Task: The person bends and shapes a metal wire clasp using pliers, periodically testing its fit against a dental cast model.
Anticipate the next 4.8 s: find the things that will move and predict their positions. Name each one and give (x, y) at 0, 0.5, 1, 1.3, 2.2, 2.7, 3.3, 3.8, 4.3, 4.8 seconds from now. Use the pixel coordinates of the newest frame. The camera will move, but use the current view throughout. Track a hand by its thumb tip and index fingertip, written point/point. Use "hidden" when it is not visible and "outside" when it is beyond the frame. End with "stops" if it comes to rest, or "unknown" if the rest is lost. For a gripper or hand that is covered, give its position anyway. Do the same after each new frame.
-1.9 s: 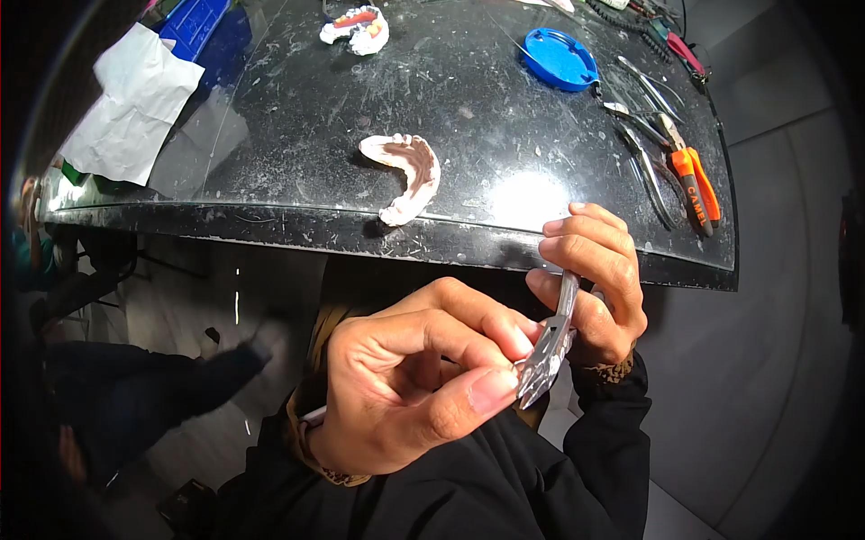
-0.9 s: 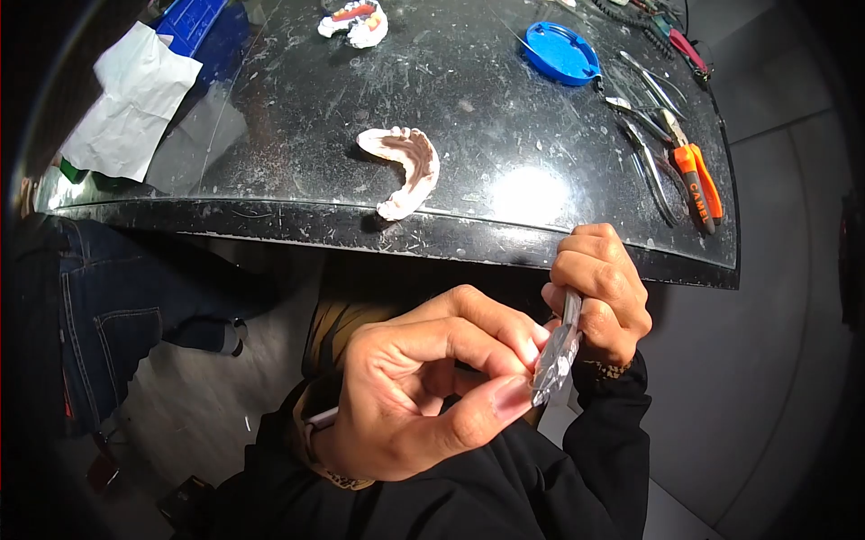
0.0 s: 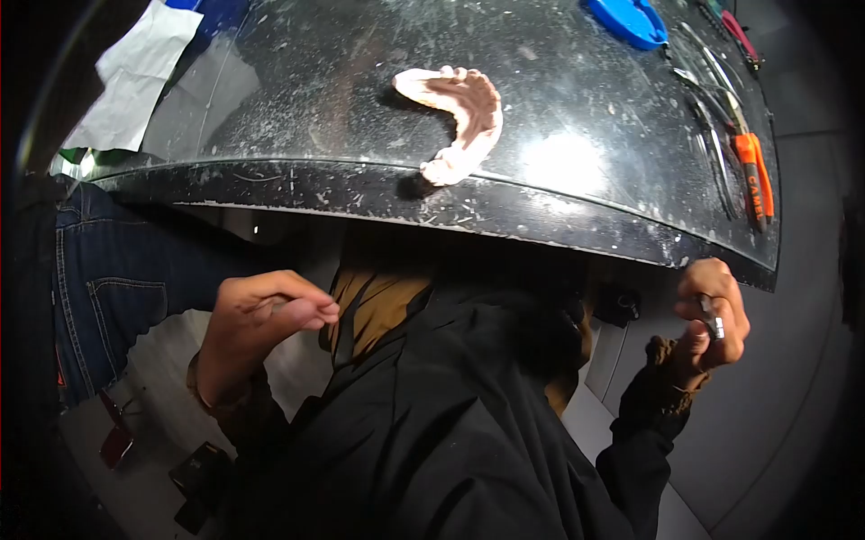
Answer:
small bent wire clasp: hidden hidden hidden hidden (540, 383) (544, 411) (521, 396) (521, 394) (521, 398) (509, 455)
steel pliers with tapered jaws: (711, 316) (690, 307) (683, 325) (643, 379) (598, 425) (629, 422) (590, 419) (594, 420) (611, 376) (584, 398)
left hand: (311, 303)/(325, 303) (398, 273)/(420, 254) (455, 245)/(458, 233) (485, 340)/(501, 321) (501, 362)/(513, 289) (523, 417)/(538, 285) (512, 403)/(521, 258) (514, 404)/(497, 246) (507, 411)/(501, 315) (486, 428)/(495, 449)
right hand: (680, 329)/(690, 309) (667, 317)/(687, 308) (664, 334)/(685, 321) (567, 390)/(625, 374) (538, 391)/(586, 402) (541, 411)/(602, 407) (524, 411)/(573, 400) (515, 404)/(575, 404) (521, 398)/(586, 391) (535, 462)/(541, 416)

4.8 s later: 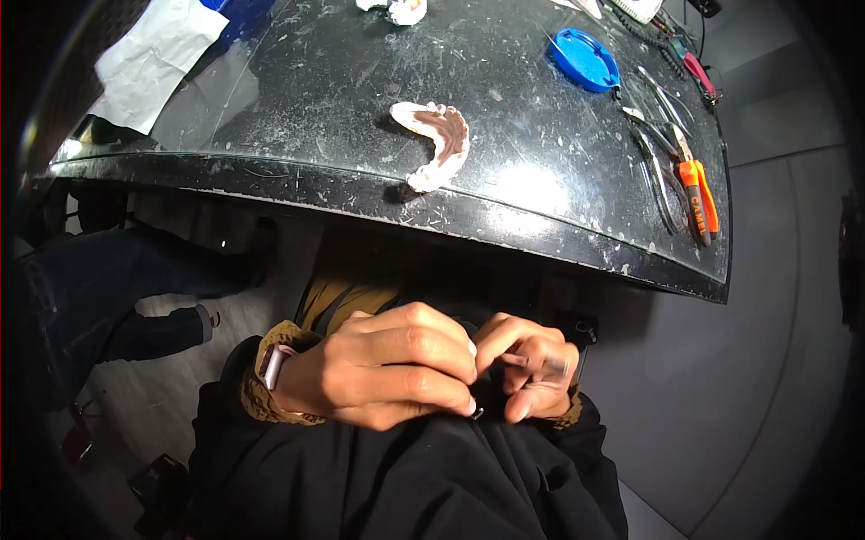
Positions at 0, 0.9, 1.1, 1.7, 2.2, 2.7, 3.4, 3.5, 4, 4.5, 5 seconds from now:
small bent wire clasp: (477, 412) (494, 432) (496, 428) (497, 411) (492, 410) (495, 402) (498, 396) (496, 398) (471, 375) (490, 442) (490, 454)
steel pliers with tapered jaws: (538, 364) (505, 411) (504, 408) (507, 396) (505, 393) (510, 385) (541, 365) (614, 298) (587, 198) stops
steel pliers with curved handles: (657, 177) (657, 177) (657, 177) (657, 177) (657, 177) (657, 177) (657, 177) (657, 177) (658, 166) (540, 418) (508, 434)
left hand: (455, 391)/(465, 403) (483, 427)/(467, 425) (490, 423)/(471, 422) (483, 419)/(465, 408) (484, 411)/(466, 412) (483, 410)/(476, 402) (485, 410)/(482, 395) (478, 407)/(476, 394) (468, 359)/(461, 365) (474, 434)/(467, 432) (467, 445)/(471, 440)
right hand: (500, 419)/(502, 384) (482, 434)/(468, 387) (486, 433)/(468, 388) (497, 421)/(483, 386) (502, 417)/(491, 391) (502, 402)/(498, 391) (535, 378)/(530, 360) (587, 320)/(594, 312) (667, 191)/(686, 188) (536, 435)/(527, 405) (506, 435)/(490, 416)

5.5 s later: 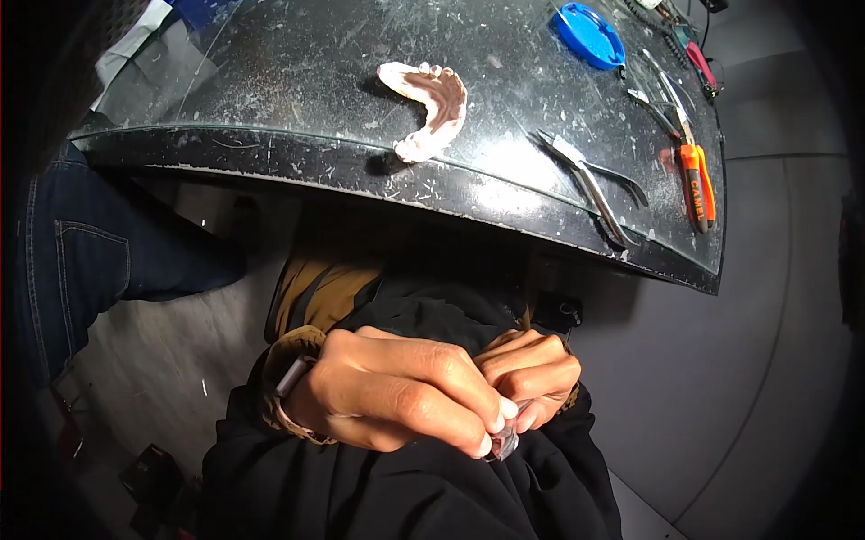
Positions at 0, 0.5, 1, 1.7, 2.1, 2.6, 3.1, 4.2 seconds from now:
small bent wire clasp: (489, 456) (483, 445) (483, 442) (477, 421) (475, 412) (474, 415) (489, 446) (484, 410)
steel pliers with tapered jaws: (589, 177) (589, 177) (589, 177) (589, 177) (589, 177) (584, 188) (506, 407) (504, 386)
steel pliers with curved handles: (510, 432) (502, 427) (506, 425) (508, 407) (662, 165) stops
left hand: (470, 440)/(471, 443) (460, 424)/(464, 427) (470, 415)/(470, 431) (456, 400)/(458, 407) (445, 394)/(452, 403) (461, 413)/(441, 405) (471, 448)/(460, 431) (474, 390)/(465, 393)
right hand: (504, 433)/(500, 413) (492, 425)/(482, 386) (492, 424)/(483, 387) (504, 406)/(500, 376) (685, 185)/(694, 170) (587, 210)/(608, 202) (481, 418)/(472, 376) (476, 399)/(475, 366)

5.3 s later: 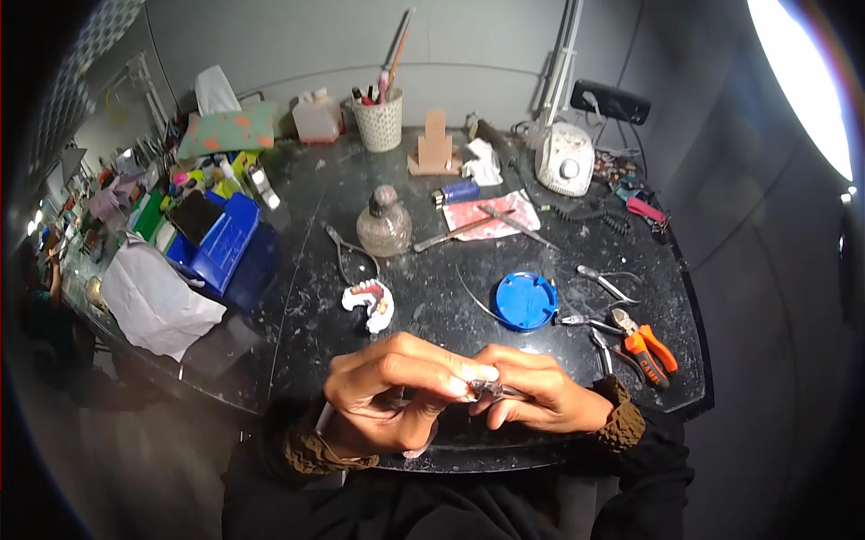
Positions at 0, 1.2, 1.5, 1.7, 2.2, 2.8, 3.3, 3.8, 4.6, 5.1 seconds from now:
small bent wire clasp: (472, 393) (471, 373) (469, 364) (469, 365) (474, 367) (478, 365) (474, 379) stops
steel pliers with tapered jaws: (503, 391) (503, 378) (501, 370) (502, 370) (506, 372) (507, 373) (501, 373) (503, 372) (510, 354) (518, 363)
left hand: (467, 389)/(458, 383) (459, 383)/(443, 371) (460, 374)/(444, 358) (459, 371)/(444, 359) (463, 371)/(453, 363) (471, 371)/(466, 352) (455, 370)/(453, 371) (460, 377)/(467, 372) (468, 384)/(464, 367) (470, 389)/(468, 372)
right hand: (484, 434)/(474, 402) (489, 408)/(492, 393) (486, 400)/(489, 382) (485, 400)/(487, 385) (489, 393)/(497, 388) (492, 399)/(498, 386) (496, 400)/(499, 377) (495, 399)/(503, 374) (488, 359)/(501, 341) (509, 367)/(517, 350)

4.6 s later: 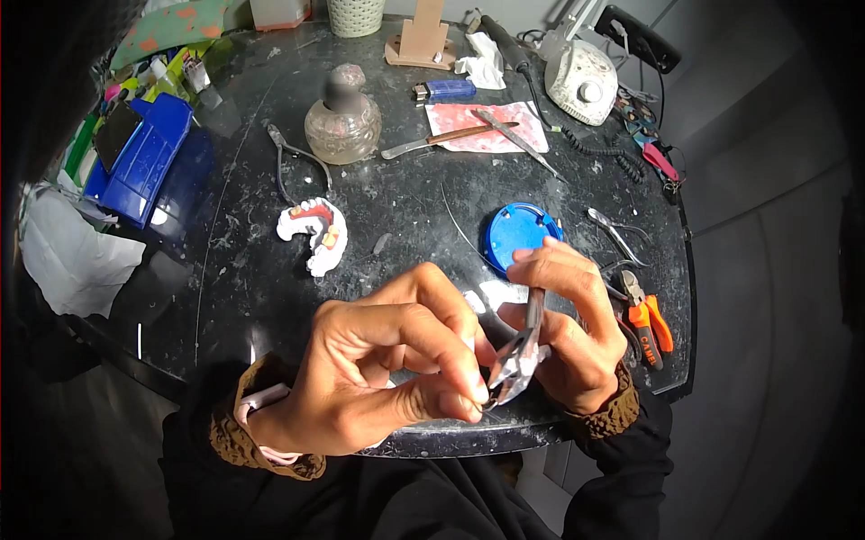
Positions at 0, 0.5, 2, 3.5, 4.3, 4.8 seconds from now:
small bent wire clasp: (485, 406) (478, 412) hidden (497, 479) hidden hidden
steel pliers with tapered jaws: (527, 344) (536, 359) (534, 353) (510, 367) stops
steel pliers with curved handles: hidden hidden hidden (622, 539) (493, 489) (482, 496)
left hand: (473, 415)/(470, 392) (475, 423)/(473, 396) (485, 397)/(476, 383) (474, 496)/(460, 467) (483, 463)/(489, 480) (481, 470)/(485, 467)
right hand: (487, 340)/(512, 319) (516, 354)/(534, 335) (524, 329)/(552, 331) (560, 481)/(569, 428) (526, 475)/(521, 448) (517, 474)/(519, 447)

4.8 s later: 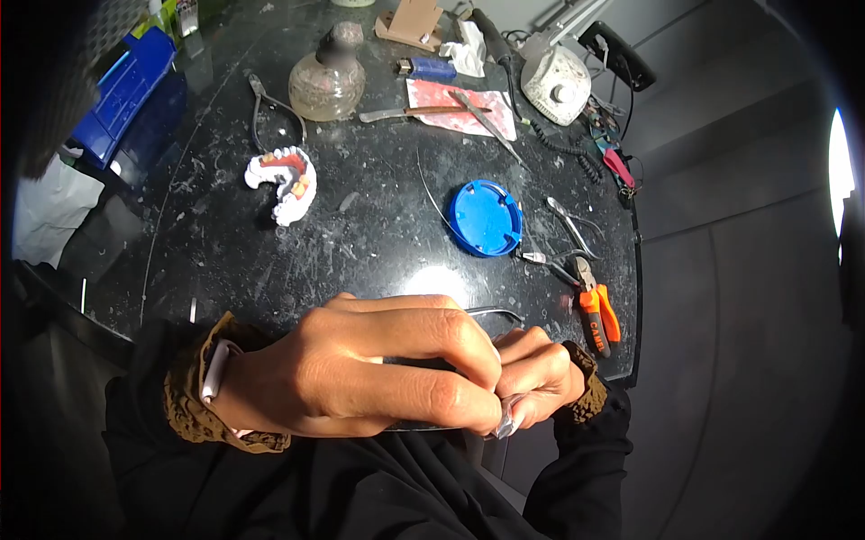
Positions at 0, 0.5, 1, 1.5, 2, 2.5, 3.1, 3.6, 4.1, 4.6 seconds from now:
small bent wire clasp: hidden hidden hidden (487, 391) (483, 376) (482, 384) (483, 379) (481, 371) (479, 350) (472, 327)
steel pliers with tapered jaws: (484, 319) (484, 319) (480, 321) (497, 356) (498, 341) (496, 353) (496, 352) (493, 348) (494, 330) (496, 281)
steel pliers with curved handles: (511, 414) (561, 270) (569, 276) stops
left hand: (468, 420)/(471, 417) (460, 412)/(470, 389) (470, 364)/(457, 366) (433, 359)/(445, 379) (450, 365)/(444, 360) (446, 410)/(438, 367) (455, 387)/(445, 366) (459, 380)/(446, 365) (454, 380)/(437, 347) (444, 346)/(459, 320)
right hand: (490, 436)/(487, 411) (542, 289)/(559, 274) (481, 338)/(493, 316) (460, 372)/(458, 327) (457, 364)/(469, 325) (464, 385)/(466, 341) (455, 384)/(473, 349) (461, 379)/(471, 350) (461, 367)/(457, 336) (468, 326)/(478, 303)

